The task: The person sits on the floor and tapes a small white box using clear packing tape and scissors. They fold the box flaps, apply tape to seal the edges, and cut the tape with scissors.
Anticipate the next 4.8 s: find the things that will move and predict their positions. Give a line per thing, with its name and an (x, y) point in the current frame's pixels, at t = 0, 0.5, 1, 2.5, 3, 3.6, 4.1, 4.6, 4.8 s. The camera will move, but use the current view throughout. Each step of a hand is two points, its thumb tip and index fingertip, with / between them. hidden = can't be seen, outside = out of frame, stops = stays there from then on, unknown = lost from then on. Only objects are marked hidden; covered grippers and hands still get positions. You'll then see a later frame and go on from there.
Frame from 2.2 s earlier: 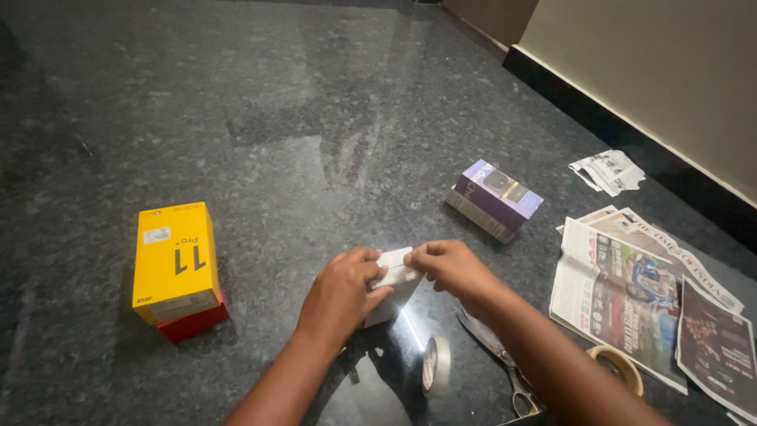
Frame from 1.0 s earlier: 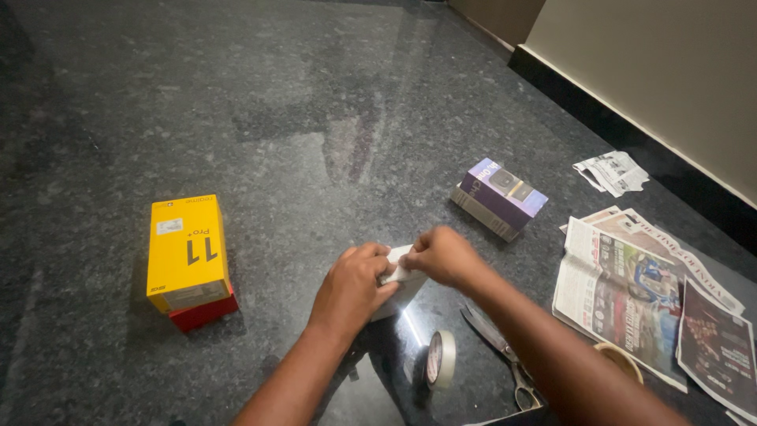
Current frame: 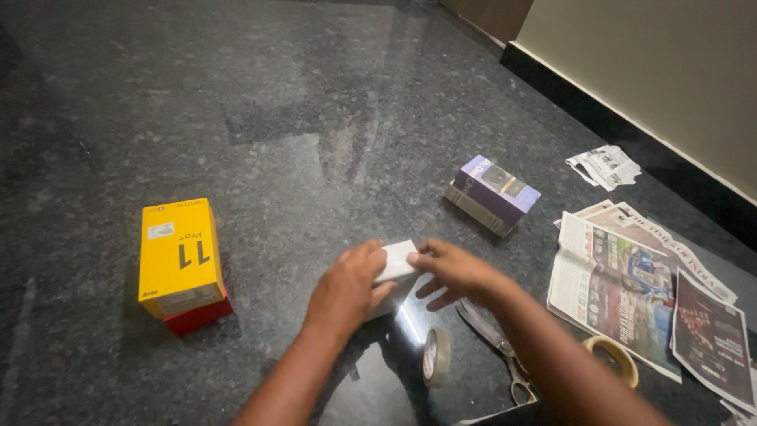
small white paper-wrapped box: (396, 276) (386, 268) (404, 299) (399, 299) (404, 301) (398, 301) (399, 295) stops
left hand: (392, 287)/(385, 257) (347, 234)/(342, 233) (384, 329)/(379, 338) (399, 309)/(393, 282) (404, 314)/(392, 284) (390, 282)/(385, 269) (401, 288)/(397, 272) (396, 277)/(397, 269) (396, 278)/(399, 269)
right hand: (414, 259)/(415, 262) (464, 284)/(455, 277) (421, 316)/(431, 271) (418, 306)/(412, 282) (472, 321)/(466, 322) (450, 301)/(456, 290) (409, 305)/(413, 279) stops

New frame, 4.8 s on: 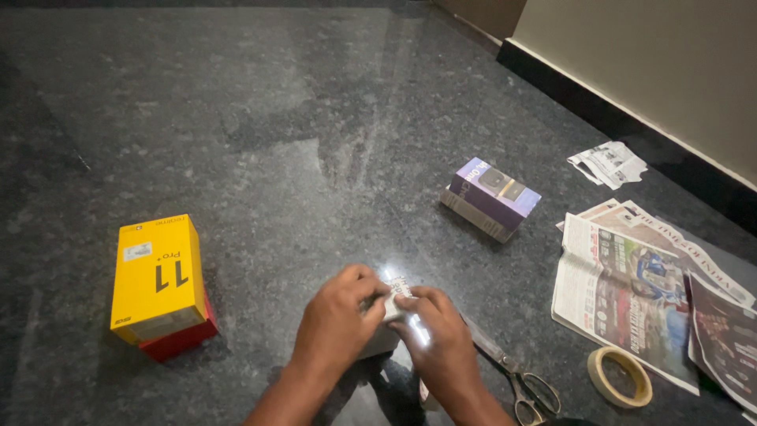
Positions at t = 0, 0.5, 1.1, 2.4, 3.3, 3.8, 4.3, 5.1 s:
small white paper-wrapped box: (389, 316) (386, 311) (383, 314) (386, 315) (377, 316) (378, 315) (376, 314) (366, 319)
left hand: (381, 301)/(384, 291) (394, 323)/(391, 289) (388, 332)/(381, 288) (382, 299)/(374, 291) (378, 311)/(375, 289) (371, 298)/(367, 293) (375, 332)/(372, 299) (365, 304)/(360, 291)
right hand: (392, 328)/(403, 300) (396, 322)/(402, 299) (394, 329)/(401, 302) (393, 325)/(398, 298) (387, 332)/(391, 300) (383, 330)/(394, 303) (383, 331)/(395, 295) (382, 333)/(383, 311)

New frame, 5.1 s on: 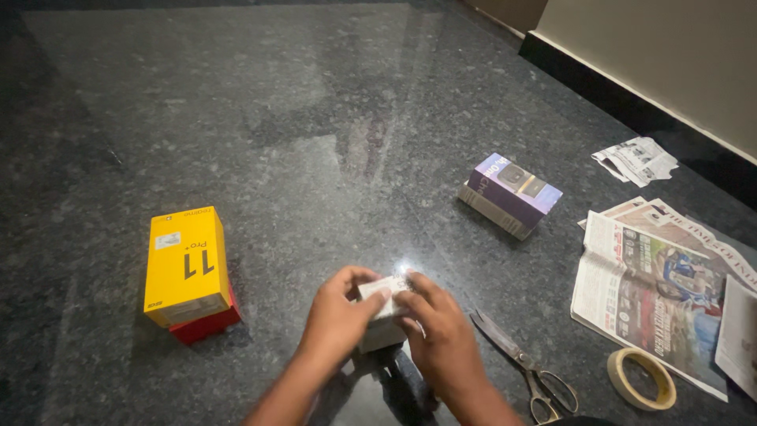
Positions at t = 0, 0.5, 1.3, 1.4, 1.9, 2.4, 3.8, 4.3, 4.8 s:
small white paper-wrapped box: (384, 308) (402, 300) (404, 293) (405, 292) (401, 291) (402, 294) (406, 289) (402, 294) (403, 297)
left hand: (384, 293)/(379, 281) (398, 289)/(390, 282) (401, 293)/(393, 275) (401, 292)/(396, 275) (389, 278)/(396, 270) (397, 279)/(394, 272) (400, 274)/(395, 270) (389, 293)/(377, 279) (383, 303)/(385, 276)
right hand: (401, 321)/(401, 300) (408, 297)/(410, 269) (419, 283)/(408, 273) (422, 273)/(409, 271) (413, 271)/(402, 271) (418, 274)/(410, 269) (414, 279)/(414, 267) stops

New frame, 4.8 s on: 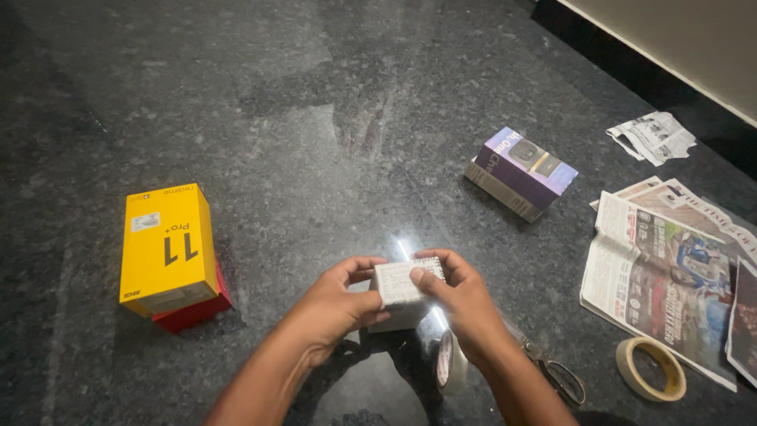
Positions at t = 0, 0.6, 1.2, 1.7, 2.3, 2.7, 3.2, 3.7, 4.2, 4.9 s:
small white paper-wrapped box: (406, 291) (404, 294) (410, 286) (420, 280) (421, 275) (399, 257) stops
clear tape roll: (451, 362) (451, 362) (451, 362) (451, 362) (451, 362) (456, 359) (452, 290) (454, 295) (452, 304) (441, 322)
left hand: (384, 298)/(386, 268) (391, 301)/(389, 268) (401, 308)/(402, 279) (413, 303)/(412, 254) (422, 303)/(421, 261) (436, 292)/(429, 242) (484, 336)/(459, 244) (473, 345)/(463, 254) (476, 371)/(450, 254) (430, 313)/(430, 312)
right hand: (416, 273)/(415, 260) (416, 275)/(413, 262) (433, 280)/(414, 252) (434, 276)/(418, 242) (462, 260)/(447, 250) (453, 335)/(462, 306) (474, 286)/(468, 271) (486, 292)/(475, 264) (482, 311)/(475, 275) (484, 325)/(475, 299)

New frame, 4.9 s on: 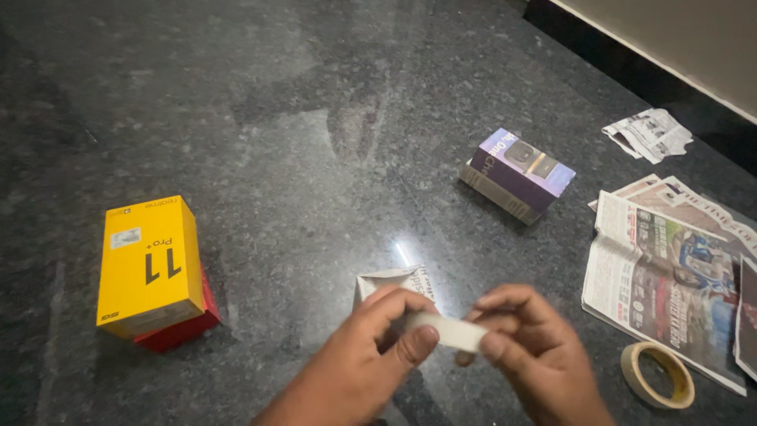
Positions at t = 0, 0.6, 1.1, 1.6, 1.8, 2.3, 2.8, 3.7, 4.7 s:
clear tape roll: (445, 336) (447, 320) (453, 320) (453, 320) (452, 321) (434, 325) (448, 321) (446, 326) (439, 331)
left hand: (434, 332)/(434, 327) (384, 279)/(427, 292) (410, 309)/(435, 301) (411, 301)/(434, 300) (409, 303)/(432, 303) (444, 335)/(436, 311) (427, 320)/(432, 296) (435, 322)/(437, 304) (454, 347)/(447, 311)
right hand: (491, 341)/(480, 312) (504, 336)/(474, 330) (503, 337)/(473, 321) (499, 332)/(469, 330) (501, 328)/(469, 335) (474, 325)/(454, 346) (492, 335)/(467, 321) (501, 335)/(464, 332) (481, 337)/(463, 332)

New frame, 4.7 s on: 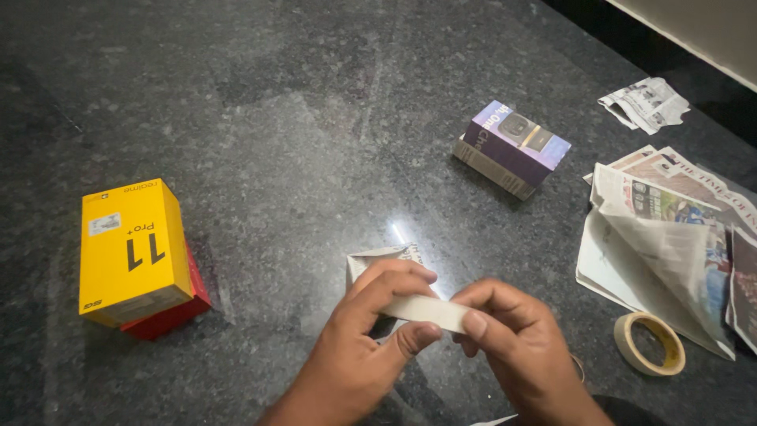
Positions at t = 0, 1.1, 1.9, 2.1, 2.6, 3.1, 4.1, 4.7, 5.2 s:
clear tape roll: (426, 315) (448, 335) (419, 321) (414, 318) (398, 270) (410, 289) (422, 278) (417, 289) (417, 290)
left hand: (440, 330)/(434, 294) (449, 359)/(464, 316) (426, 331)/(419, 289) (432, 330)/(424, 294) (377, 257)/(383, 237) (418, 288)/(403, 283) (416, 272)/(399, 230) (397, 283)/(392, 260) (377, 267)/(402, 264)
right hand: (470, 320)/(452, 315) (506, 318)/(487, 319) (471, 315)/(445, 336) (448, 320)/(443, 337) (438, 268)/(412, 268) (449, 295)/(416, 303) (459, 302)/(421, 298) (464, 313)/(416, 305) (467, 313)/(414, 306)

